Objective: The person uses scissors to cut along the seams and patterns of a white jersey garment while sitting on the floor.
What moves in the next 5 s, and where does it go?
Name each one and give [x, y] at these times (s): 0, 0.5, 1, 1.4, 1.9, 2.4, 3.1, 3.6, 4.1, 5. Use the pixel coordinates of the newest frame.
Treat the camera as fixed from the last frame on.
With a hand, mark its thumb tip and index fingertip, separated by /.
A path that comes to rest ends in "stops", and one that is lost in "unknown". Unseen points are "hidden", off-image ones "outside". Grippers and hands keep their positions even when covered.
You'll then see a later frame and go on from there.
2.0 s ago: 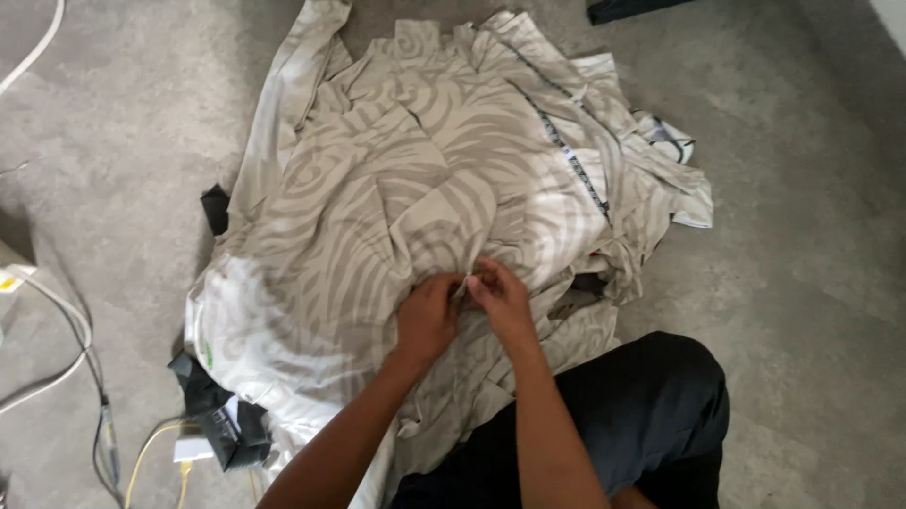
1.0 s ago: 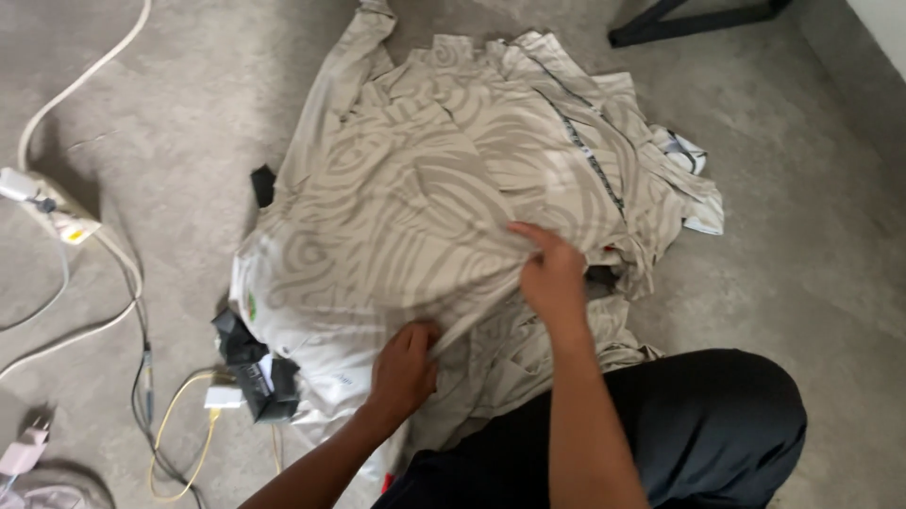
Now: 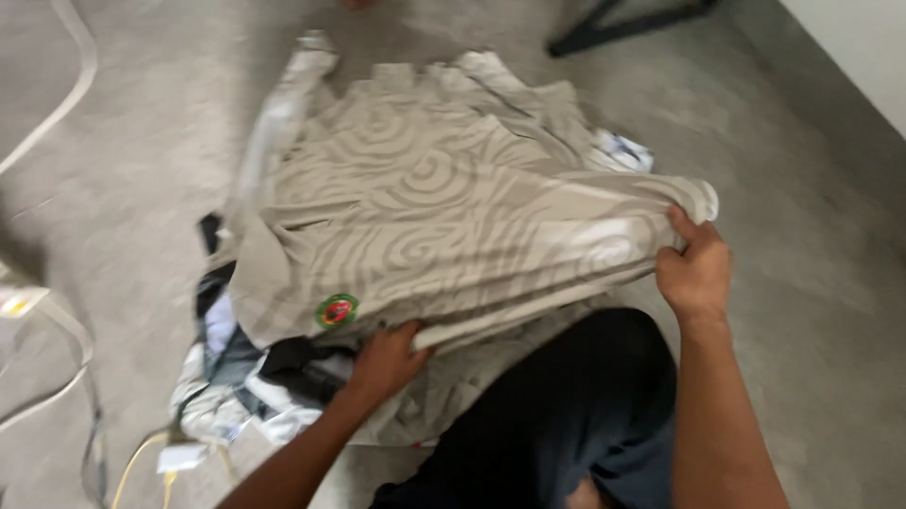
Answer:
white and beige swirl-patterned jersey with black collar: [474, 254] [493, 214] [404, 201] [407, 223] [405, 231] [417, 226] [413, 225] [411, 227] [375, 243] [384, 233]
red and black scissors: hidden hidden [593, 233] [593, 233] [593, 233] [592, 222] [598, 220] [598, 220] [598, 220] [608, 210]
left hand: [425, 348]/[424, 325] [411, 241]/[409, 214] [306, 294]/[320, 293] [330, 314]/[316, 299] [348, 326]/[343, 300] [374, 317]/[371, 302] [368, 323]/[365, 305] [340, 325]/[349, 300] [307, 318]/[289, 293] [535, 241]/[537, 235]
right hand: [676, 252]/[677, 207] [660, 264]/[665, 218] [543, 195]/[560, 190] [481, 242]/[478, 213] [495, 243]/[492, 213] [596, 241]/[599, 217] [589, 227]/[584, 208] [596, 214]/[591, 215] [546, 233]/[546, 233] [591, 241]/[605, 232]

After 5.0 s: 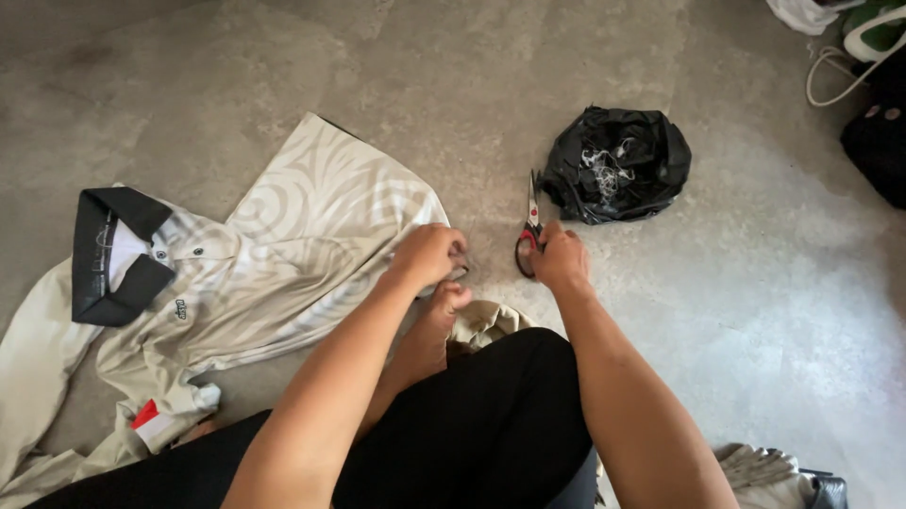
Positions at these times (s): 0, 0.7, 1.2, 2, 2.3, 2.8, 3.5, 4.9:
white and beige swirl-patterned jersey with black collar: [283, 269] [243, 276] [229, 283] [237, 276] stops
red and black scissors: [532, 226] [502, 232] [338, 300] [297, 323] [299, 329] [292, 333] [299, 331] [320, 314]
left hand: [462, 261]/[465, 253] [324, 262]/[323, 254] [280, 265]/[282, 260] [305, 259]/[300, 254] [292, 259]/[291, 255] [282, 256]/[285, 255] [298, 272]/[298, 270] [294, 260]/[296, 261]
right hand: [528, 255]/[544, 243] [520, 249]/[529, 225] [372, 286]/[384, 259] [351, 336]/[368, 311] [357, 345]/[370, 315] [352, 348]/[370, 317] [354, 347]/[372, 315] [372, 332]/[375, 294]

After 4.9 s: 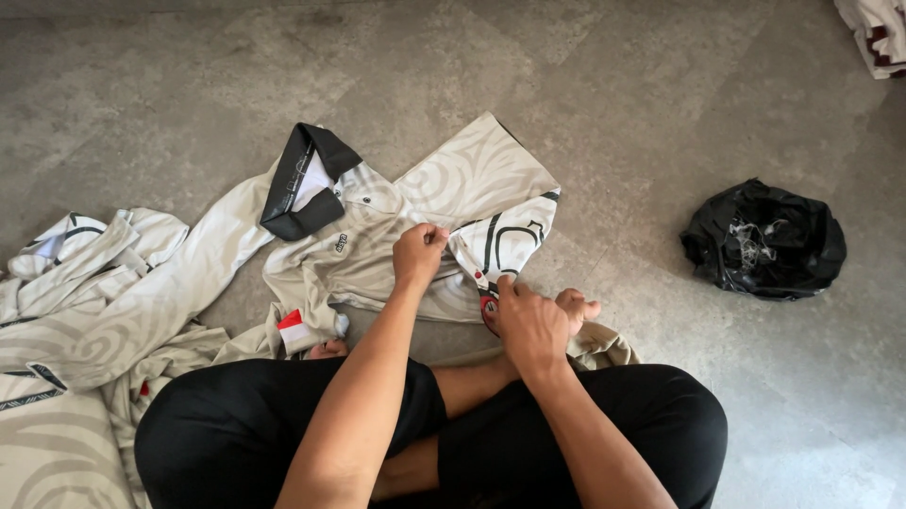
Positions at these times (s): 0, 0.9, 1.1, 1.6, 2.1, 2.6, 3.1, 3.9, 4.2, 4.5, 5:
left hand: [445, 233]/[443, 234] [441, 231]/[442, 233] [444, 230]/[443, 231] [449, 231]/[446, 231] [442, 233]/[441, 232] [434, 227]/[436, 228] [439, 227]/[437, 225] [432, 221]/[433, 222] stops
right hand: [495, 318]/[510, 285] [491, 320]/[506, 296] [490, 320]/[508, 289] [489, 317]/[504, 288] [491, 318]/[505, 285] [487, 319]/[506, 293] [484, 318]/[503, 291] [475, 319]/[485, 306] [464, 317]/[469, 317] [462, 309]/[464, 310] [467, 296]/[467, 309]

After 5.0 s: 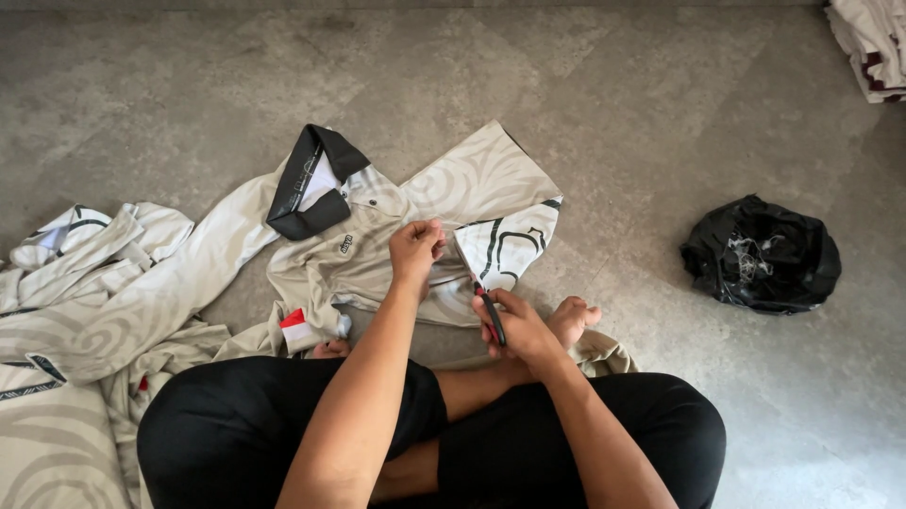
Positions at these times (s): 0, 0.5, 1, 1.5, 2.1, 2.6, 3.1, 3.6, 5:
red and black scissors: [481, 293] [479, 292] [478, 288] [485, 281] [485, 286] [483, 289] [510, 276] [509, 259] [516, 259]
left hand: [439, 225]/[439, 227] [439, 224]/[440, 228] [439, 224]/[439, 229] [441, 225]/[441, 229] [441, 223]/[441, 228] [437, 224]/[438, 228] [444, 219]/[447, 221] [476, 242]/[476, 244] [486, 272]/[482, 268]
right hand: [473, 299]/[472, 313] [472, 300]/[473, 315] [470, 298]/[470, 308] [480, 289]/[480, 308] [478, 291]/[479, 311] [474, 293]/[478, 314] [494, 282]/[507, 270] [495, 257]/[509, 243] [495, 272]/[517, 251]

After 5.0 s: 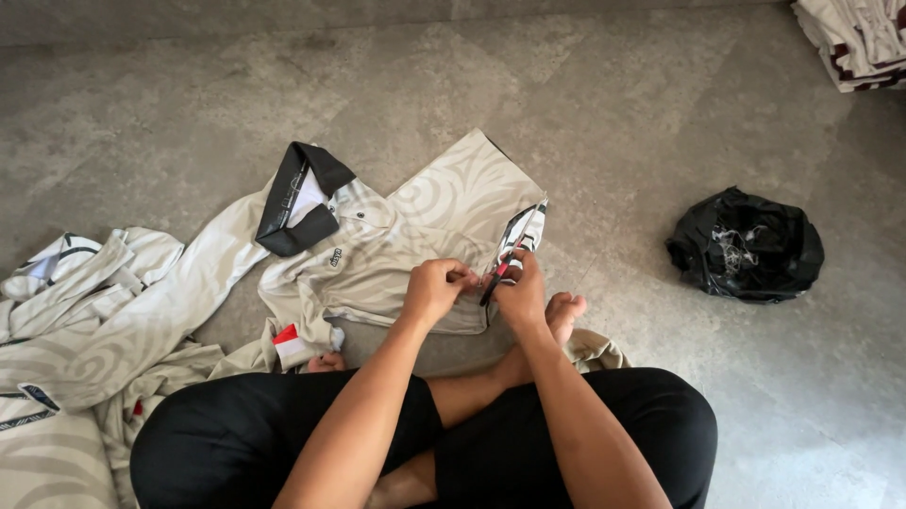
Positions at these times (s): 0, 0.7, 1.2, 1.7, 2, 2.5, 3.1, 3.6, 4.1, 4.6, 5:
red and black scissors: [504, 264] [504, 262] [516, 261] [517, 262] [510, 266] [504, 266] [489, 274] [470, 309] stops
left hand: [475, 279]/[471, 275] [474, 279]/[474, 279] [475, 267]/[476, 267] [468, 270]/[466, 284] [474, 273]/[475, 278] [470, 260]/[470, 261] [454, 254]/[456, 257] [445, 250]/[446, 250] [438, 248]/[439, 250] [444, 249]/[442, 249] [445, 248]/[444, 251]
right hand: [484, 279]/[505, 256] [481, 277]/[504, 255] [488, 274]/[510, 264] [489, 272]/[513, 260] [485, 275]/[513, 257] [479, 279]/[507, 257] [475, 272]/[478, 275] [458, 321]/[472, 328] [465, 329]/[476, 324] stops

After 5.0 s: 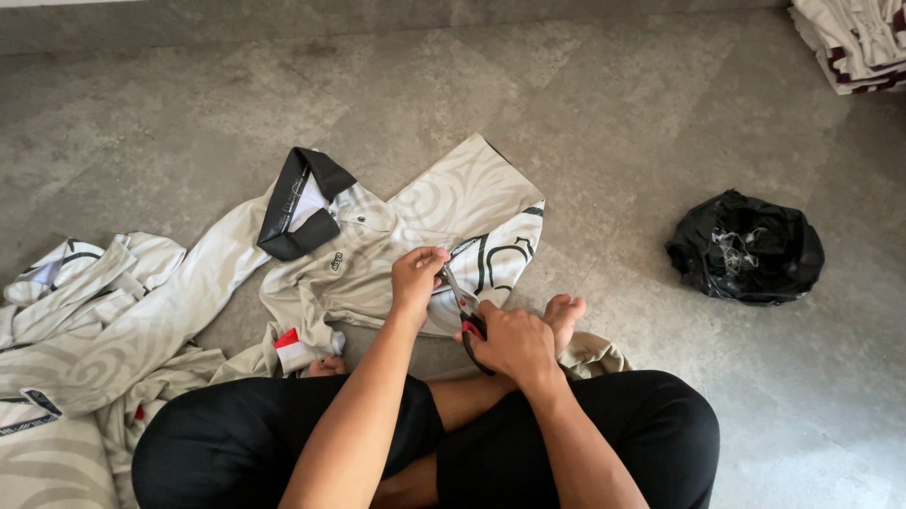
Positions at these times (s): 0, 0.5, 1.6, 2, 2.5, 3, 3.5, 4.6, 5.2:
left hand: [445, 251]/[444, 253] [442, 255]/[442, 253] [435, 250]/[436, 250] [435, 248]/[435, 249] [439, 249]/[437, 249] [427, 251]/[429, 250] stops
right hand: [466, 335]/[479, 322] [470, 333]/[479, 319] [473, 325]/[486, 310] stops

